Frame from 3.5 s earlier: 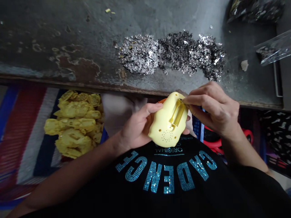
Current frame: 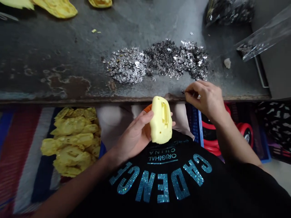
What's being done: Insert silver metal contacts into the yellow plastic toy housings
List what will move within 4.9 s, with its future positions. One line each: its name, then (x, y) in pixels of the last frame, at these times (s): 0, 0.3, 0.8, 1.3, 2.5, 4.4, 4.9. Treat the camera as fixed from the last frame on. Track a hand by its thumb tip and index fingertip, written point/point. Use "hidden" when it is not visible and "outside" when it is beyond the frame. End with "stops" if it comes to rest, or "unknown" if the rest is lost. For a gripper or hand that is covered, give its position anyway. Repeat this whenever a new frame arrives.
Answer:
yellow plastic toy housing: (161, 120) (159, 119) (161, 124) (161, 129) (162, 129) (136, 126) (127, 113)
small silver metal contact: (183, 92) (182, 93) (173, 105) (172, 109) (171, 111) hidden hidden
left hand: (156, 109)/(165, 106) (150, 106)/(166, 103) (152, 105)/(173, 108) (154, 110)/(175, 111) (157, 113)/(170, 105) (146, 153)/(136, 96) (103, 112)/(132, 95)
right hand: (187, 93)/(187, 95) (185, 95)/(183, 94) (176, 109)/(175, 106) (176, 114)/(173, 112) (178, 116)/(171, 116) (160, 114)/(158, 110) (173, 83)/(171, 82)

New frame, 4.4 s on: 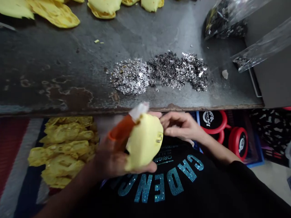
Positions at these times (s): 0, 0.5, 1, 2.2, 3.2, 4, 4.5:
yellow plastic toy housing: (145, 142) (133, 126) hidden (166, 144) (167, 142) (169, 138) (170, 140)
small silver metal contact: hidden hidden (162, 95) (175, 133) (175, 131) stops
left hand: (153, 168)/(146, 113) (111, 129)/(136, 106) unknown
right hand: (165, 126)/(162, 121) (176, 93)/(173, 92) (161, 95)/(159, 96) (179, 136)/(174, 137) (177, 137)/(175, 135) (178, 132)/(178, 135) (180, 133)/(177, 136)

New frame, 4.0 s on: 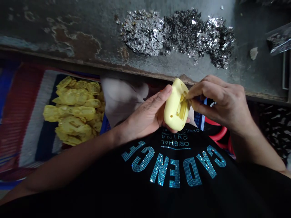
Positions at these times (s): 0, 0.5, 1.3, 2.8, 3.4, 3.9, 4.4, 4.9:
yellow plastic toy housing: (177, 105) (178, 107) (178, 107) (180, 108) (183, 104) (183, 93) (145, 82) (136, 75)
left hand: (178, 84)/(188, 92) (175, 86)/(189, 95) (176, 88)/(188, 92) (183, 92)/(185, 92) (182, 101)/(182, 83) (174, 113)/(178, 94) (137, 85)/(148, 66) (116, 66)/(143, 70)
right hand: (188, 99)/(187, 103) (190, 101)/(185, 104) (193, 103)/(186, 102) (190, 101)/(190, 103) (184, 104)/(183, 81) (181, 97)/(190, 72) (170, 68)/(166, 60) (180, 69)/(174, 68)

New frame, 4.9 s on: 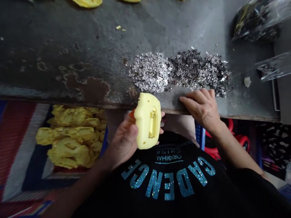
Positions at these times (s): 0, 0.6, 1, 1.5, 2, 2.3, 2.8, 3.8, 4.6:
yellow plastic toy housing: (148, 121) (152, 116) (158, 121) (170, 128) (173, 127) (171, 126) (171, 130) (178, 136) (178, 132)
small silver metal contact: hidden hidden (183, 113) (187, 132) (184, 133) (182, 133) (182, 144) (205, 168) (204, 152)
left hand: (133, 122)/(152, 110) (149, 120)/(168, 112) (157, 124)/(172, 117) (172, 138)/(186, 132) (181, 148)/(182, 129) (175, 147)/(182, 132) (169, 152)/(187, 133) (195, 182)/(205, 155) (199, 161)/(204, 144)
right hand: (184, 100)/(179, 99) (186, 109)/(185, 110) (186, 112)/(186, 113) (189, 139)/(190, 133) (183, 134)/(189, 138) (187, 138)/(182, 136) (190, 151)/(182, 146) (216, 168)/(210, 172) (213, 156)/(206, 156)

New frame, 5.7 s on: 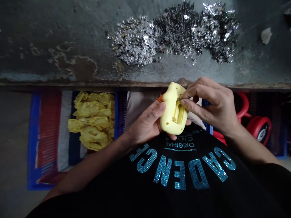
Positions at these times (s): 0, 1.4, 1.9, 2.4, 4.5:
yellow plastic toy housing: (174, 109) (176, 106) (64, 123) hidden hidden
yellow plastic toy housing: outside outside outside outside (149, 142)
left hand: (165, 102)/(181, 97) (164, 137)/(160, 119) unknown
right hand: (182, 100)/(183, 102) (167, 119)/(164, 95) outside outside (193, 68)/(189, 67)

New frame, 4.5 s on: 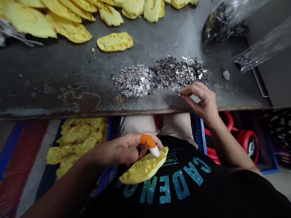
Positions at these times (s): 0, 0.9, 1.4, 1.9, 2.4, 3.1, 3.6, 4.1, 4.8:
yellow plastic toy housing: (145, 167) (147, 145) (149, 133) (156, 139) (158, 140) (165, 140) (178, 135) (156, 149) (127, 125)
small silver metal contact: (179, 94) (181, 96) (171, 115) (171, 118) (173, 119) hidden hidden hidden hidden
right hand: (179, 100)/(176, 99) (183, 97)/(182, 98) (173, 120)/(172, 119) (176, 123)/(171, 122) (178, 126)/(170, 124) (176, 126)/(175, 117) (181, 126)/(181, 120) (156, 138)/(158, 130) (163, 88)/(163, 88)

